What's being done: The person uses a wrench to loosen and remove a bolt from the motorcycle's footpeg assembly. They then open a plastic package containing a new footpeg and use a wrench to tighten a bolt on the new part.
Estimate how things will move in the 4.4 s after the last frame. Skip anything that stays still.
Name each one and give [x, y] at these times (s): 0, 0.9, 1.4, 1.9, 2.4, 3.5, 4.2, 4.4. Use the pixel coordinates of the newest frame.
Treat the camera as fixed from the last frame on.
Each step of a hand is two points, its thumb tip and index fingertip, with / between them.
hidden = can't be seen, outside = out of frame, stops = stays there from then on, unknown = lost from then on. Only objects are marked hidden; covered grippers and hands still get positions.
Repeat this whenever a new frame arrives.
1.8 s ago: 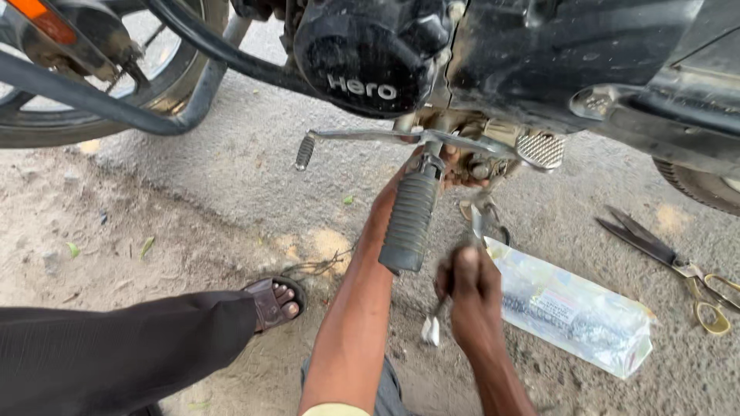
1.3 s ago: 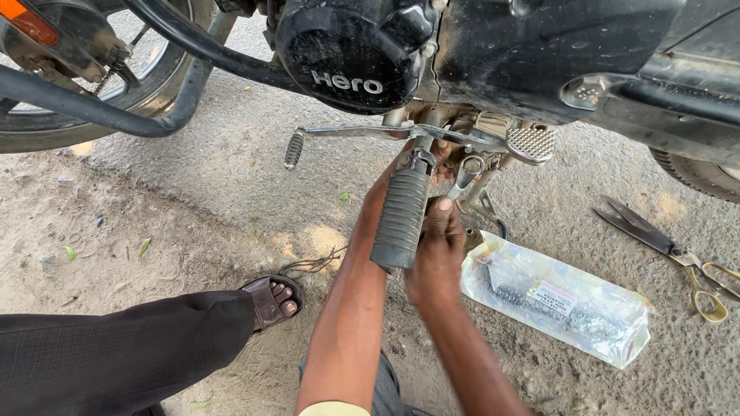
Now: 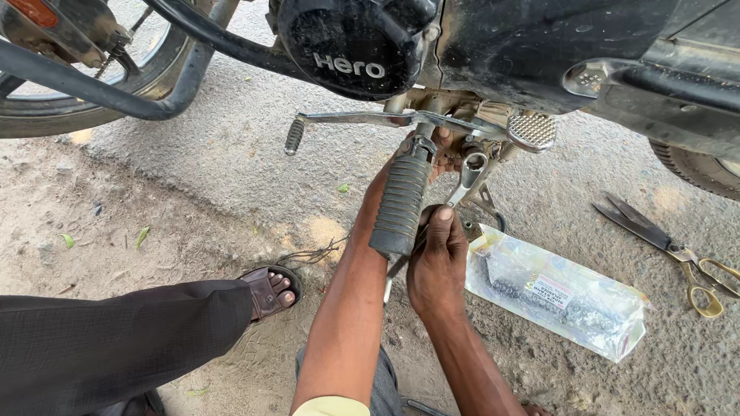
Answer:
silver ring wrench: [431, 225] [472, 217] [535, 267] [442, 225] [539, 191] [432, 208] [532, 219] [485, 259]
left hand: [414, 153]/[436, 125] [422, 138]/[445, 124] [424, 135]/[451, 121] [420, 141]/[439, 124] [417, 140]/[437, 124] [429, 161]/[436, 130] [418, 147]/[439, 126] [417, 141]/[437, 127]
right hand: [451, 208]/[421, 219] [458, 194]/[441, 201] [515, 256]/[494, 252] [465, 197]/[442, 209] [495, 167]/[481, 169] [451, 185]/[432, 187] [505, 203]/[503, 204] [482, 236]/[469, 236]

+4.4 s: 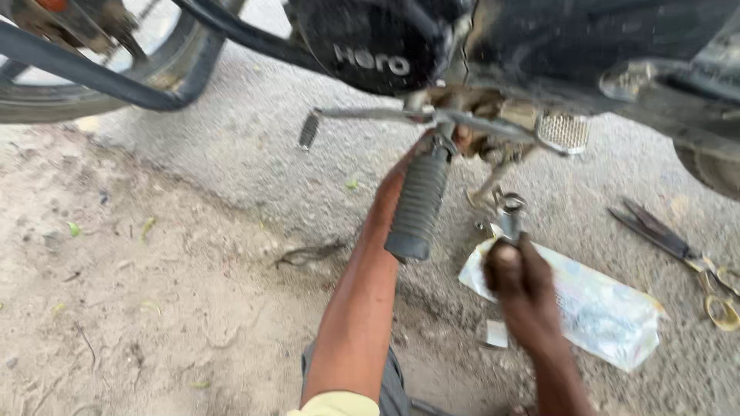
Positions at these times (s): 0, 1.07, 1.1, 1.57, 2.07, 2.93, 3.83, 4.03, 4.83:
silver ring wrench: [504, 268] [564, 201] [569, 224] [452, 229] [453, 219] [583, 165] [458, 212] [462, 217] [569, 244]
right hand: [503, 244]/[487, 243] [552, 221]/[547, 206] [551, 233]/[546, 217] [475, 206]/[452, 218] [472, 202]/[446, 203] [582, 192]/[578, 193] [483, 199]/[463, 198] [490, 197]/[467, 200] [545, 230]/[530, 227]

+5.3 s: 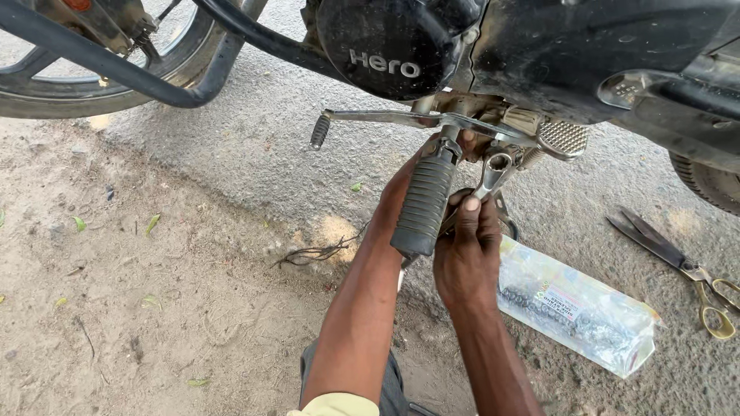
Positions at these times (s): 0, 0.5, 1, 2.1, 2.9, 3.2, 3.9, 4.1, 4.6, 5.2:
silver ring wrench: [451, 220] [453, 209] [461, 231] [503, 226] [514, 328] stops
left hand: [429, 141]/[461, 128] [427, 143]/[457, 128] [428, 146]/[456, 131] [432, 152]/[454, 137] [460, 128]/[478, 115] [457, 127]/[478, 116] [474, 129]/[485, 119] [474, 120]/[489, 120] [483, 121]/[496, 129] [466, 132]/[478, 116]
right hand: [474, 201]/[458, 202] [471, 197]/[453, 194] [476, 197]/[463, 200] [485, 207]/[480, 201] [483, 147]/[507, 144] [488, 154]/[516, 148] [498, 168]/[514, 151] [492, 157]/[521, 117] [493, 163]/[515, 141] [503, 172]/[511, 155]

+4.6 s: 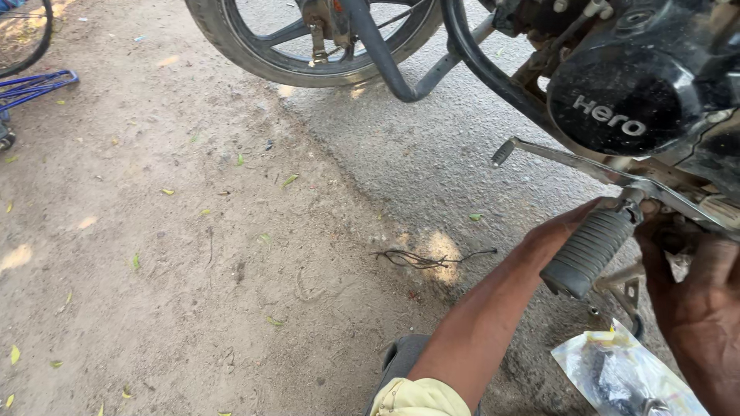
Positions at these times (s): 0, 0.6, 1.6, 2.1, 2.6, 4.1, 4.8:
left hand: [641, 205]/[649, 219] [616, 209]/[634, 199] [618, 202]/[636, 202] [611, 211]/[621, 214] [688, 247]/[685, 249] [597, 209]/[594, 212] [600, 221]/[589, 249]
right hand: [650, 248]/[687, 236] [660, 261]/[676, 248] [672, 271]/[657, 235] [589, 261]/[599, 244] [604, 236]/[618, 220] [612, 280]/[602, 241] [617, 337]/[611, 338]

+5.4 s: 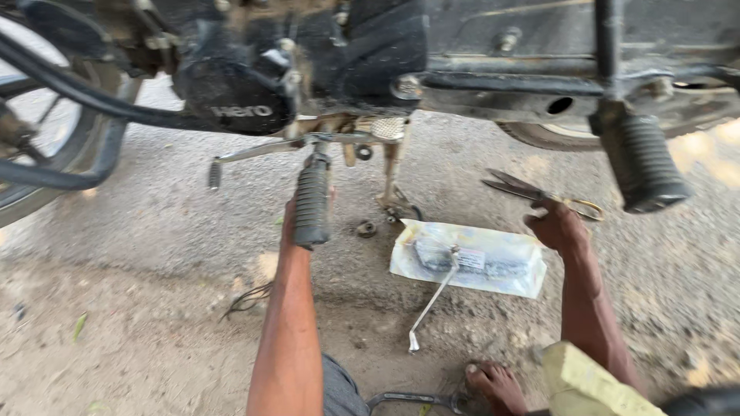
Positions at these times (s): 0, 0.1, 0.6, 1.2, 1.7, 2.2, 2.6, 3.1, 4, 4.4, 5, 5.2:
brass-handled scissors: [546, 199] [549, 200] [549, 200] [549, 200] [546, 200] [547, 201] [545, 198] [546, 197] [546, 198] [546, 198] [551, 212] [559, 215]
left hand: [330, 174]/[330, 173] [343, 178]/[332, 175] [398, 218]/[372, 222] [398, 211]/[381, 204] [415, 209]/[394, 204] [424, 209]/[401, 207] [427, 210]/[404, 207] [439, 213]/[417, 209] [439, 217]/[419, 210] [437, 217]/[417, 207] [442, 209]/[429, 185] [433, 219]/[414, 209]
right hand: [522, 208]/[529, 201] [549, 219]/[559, 225] [516, 247]/[524, 255] [574, 228]/[584, 203] [551, 226]/[558, 213] [543, 225]/[557, 220] [553, 230]/[563, 210] [564, 209]/[562, 211] [548, 232]/[566, 211] [547, 226]/[569, 209] [557, 228]/[567, 226] [573, 233]/[584, 226]

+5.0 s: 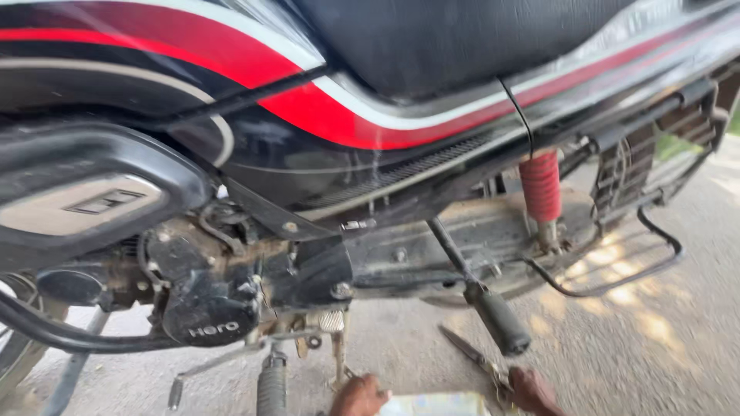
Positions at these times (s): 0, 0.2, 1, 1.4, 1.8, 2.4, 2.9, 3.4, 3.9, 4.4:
plastic package with spare part: [432, 407] [432, 407] outside outside [550, 367] [585, 398] [583, 374] [560, 377] [564, 385] [548, 402]
brass-handled scissors: [488, 366] [496, 367] outside outside outside outside outside outside outside outside
left hand: [396, 384]/[379, 361] [389, 397]/[370, 389] [449, 393]/[432, 373] outside/[467, 400] [535, 389]/[522, 381] outside [510, 401]/[504, 399] [503, 415]/outside outside outside
right hand: [497, 381]/[504, 377] [511, 383]/[517, 374] outside outside outside outside outside outside outside outside

